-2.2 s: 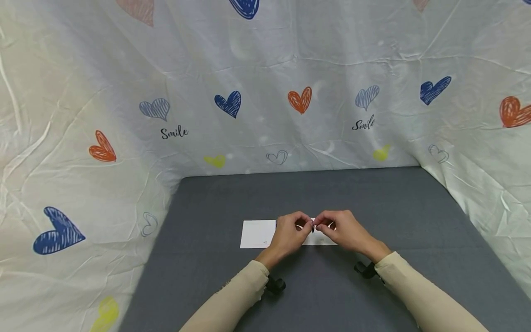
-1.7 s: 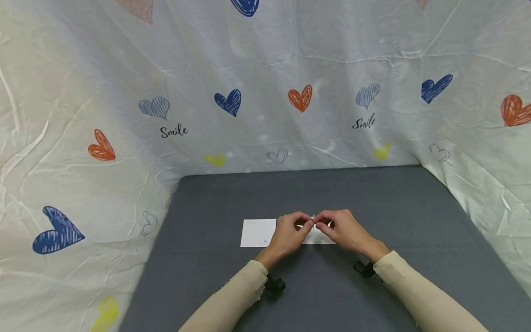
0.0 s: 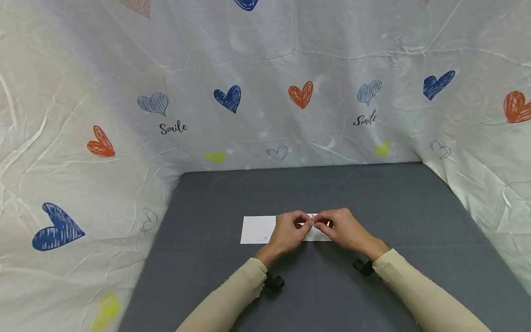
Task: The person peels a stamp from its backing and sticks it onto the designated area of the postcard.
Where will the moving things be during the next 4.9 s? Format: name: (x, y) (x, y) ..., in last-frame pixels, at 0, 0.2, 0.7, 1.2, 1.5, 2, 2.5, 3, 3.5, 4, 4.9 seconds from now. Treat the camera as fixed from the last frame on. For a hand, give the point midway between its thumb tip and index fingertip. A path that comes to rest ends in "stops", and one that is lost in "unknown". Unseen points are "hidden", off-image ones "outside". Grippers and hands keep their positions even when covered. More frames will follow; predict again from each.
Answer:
small white stamp backing paper: hidden hidden hidden (315, 223) (317, 223) (317, 222) (320, 220) (328, 218) (344, 214) (362, 217) (376, 226)
right hand: (297, 222) (296, 223) (296, 223) (299, 223) (300, 222) (303, 221) (308, 218) (317, 215) (333, 212) (351, 214) (367, 223)

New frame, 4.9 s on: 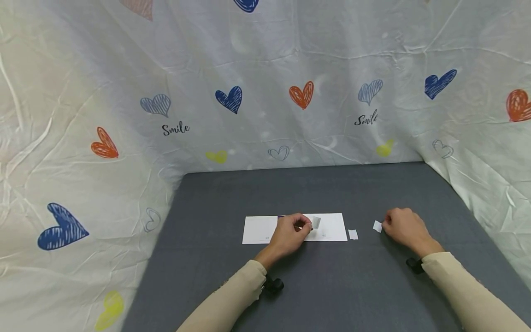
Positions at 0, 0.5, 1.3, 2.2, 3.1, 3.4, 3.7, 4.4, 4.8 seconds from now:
right hand: (369, 223) (355, 216) (321, 218) (300, 225) (301, 224) (303, 224) (303, 222) (305, 221) (309, 218)

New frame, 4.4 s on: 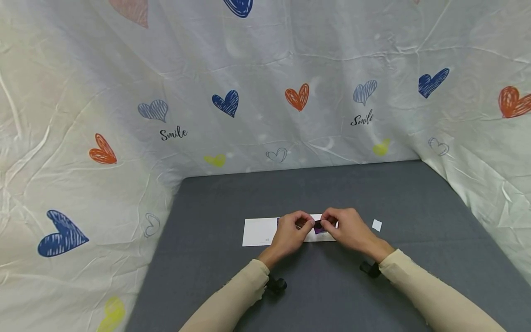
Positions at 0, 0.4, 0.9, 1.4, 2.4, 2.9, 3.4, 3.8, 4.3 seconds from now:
purple postage stamp: (319, 227) (321, 224) (326, 212) (330, 212) (336, 218) stops
left hand: (296, 220) (299, 217) (303, 207) (308, 206) (313, 211) stops
right hand: (304, 221) (307, 218) (312, 208) (316, 207) (322, 213) stops

